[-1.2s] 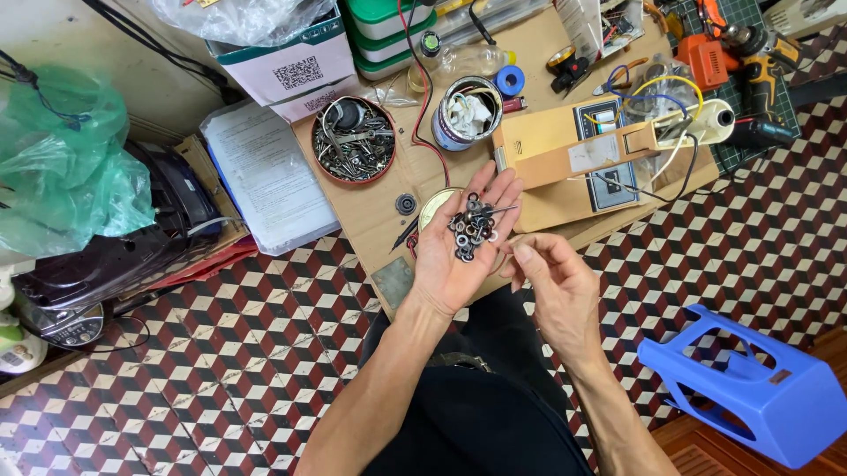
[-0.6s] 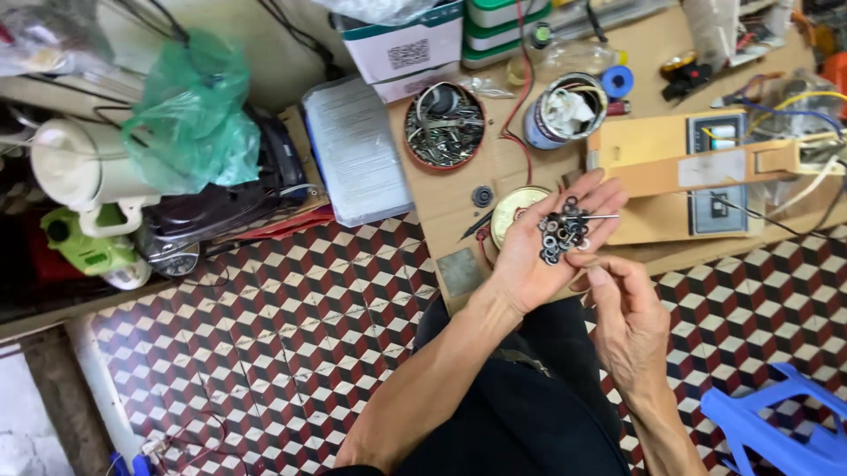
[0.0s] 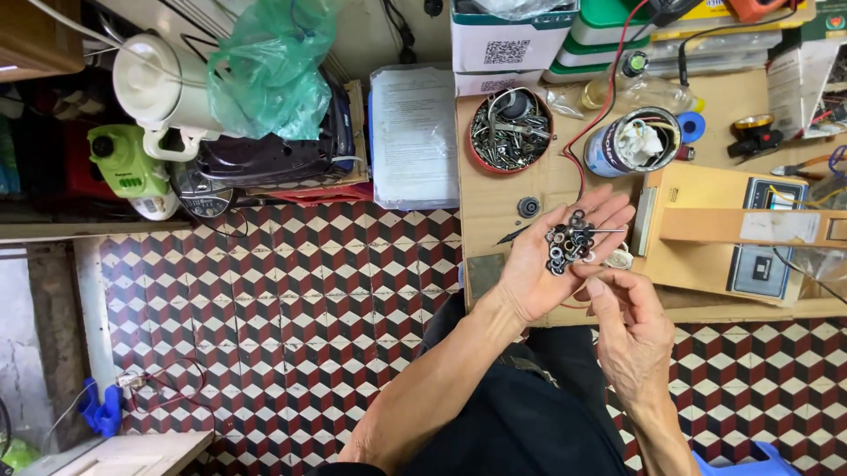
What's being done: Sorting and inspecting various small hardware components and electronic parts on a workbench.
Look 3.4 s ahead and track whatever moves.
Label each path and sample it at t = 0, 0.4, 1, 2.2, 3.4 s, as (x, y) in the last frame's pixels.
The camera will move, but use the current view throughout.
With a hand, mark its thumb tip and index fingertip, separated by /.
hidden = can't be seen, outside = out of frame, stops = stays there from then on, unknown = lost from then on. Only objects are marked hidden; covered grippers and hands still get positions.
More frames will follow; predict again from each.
handful of dark metal nuts and washers: (570, 243) (450, 261) (314, 330) (261, 302) (282, 305)
left hand: (564, 204)/(609, 188) (433, 231)/(464, 208) (293, 308)/(317, 282) (250, 284)/(273, 271) (273, 282)/(303, 270)
right hand: (596, 284)/(592, 277) (543, 293)/(536, 278) (384, 290)/(379, 286) (325, 187)/(322, 191) (373, 260)/(371, 268)

